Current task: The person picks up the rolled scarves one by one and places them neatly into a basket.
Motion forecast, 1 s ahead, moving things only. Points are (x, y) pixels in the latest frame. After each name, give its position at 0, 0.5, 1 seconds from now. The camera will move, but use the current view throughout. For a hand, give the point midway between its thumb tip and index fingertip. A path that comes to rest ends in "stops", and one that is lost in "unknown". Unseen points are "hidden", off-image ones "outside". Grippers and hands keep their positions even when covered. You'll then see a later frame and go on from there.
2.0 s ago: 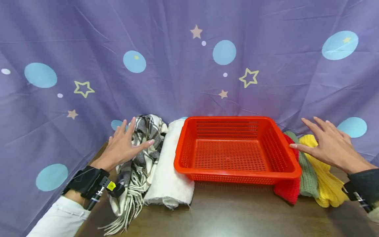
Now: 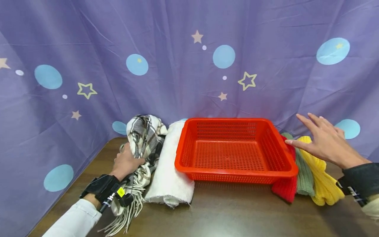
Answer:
grey and white plaid fringed scarf: (142, 151) (133, 132) (165, 109)
left hand: (132, 152) (123, 132) (152, 107)
right hand: (289, 127) (280, 124) (260, 110)

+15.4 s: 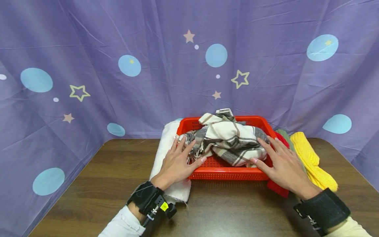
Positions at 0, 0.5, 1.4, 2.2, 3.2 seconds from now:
rolled white scarf: (159, 159) (159, 159) (169, 171) (163, 163) (153, 164)
left hand: (195, 149) (195, 149) (167, 148) (148, 150) (138, 157)

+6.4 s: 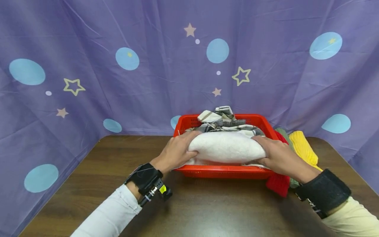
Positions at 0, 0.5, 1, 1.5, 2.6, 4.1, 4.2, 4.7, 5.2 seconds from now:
left hand: (196, 143) (199, 150) (198, 151) (196, 146) (195, 145) unknown

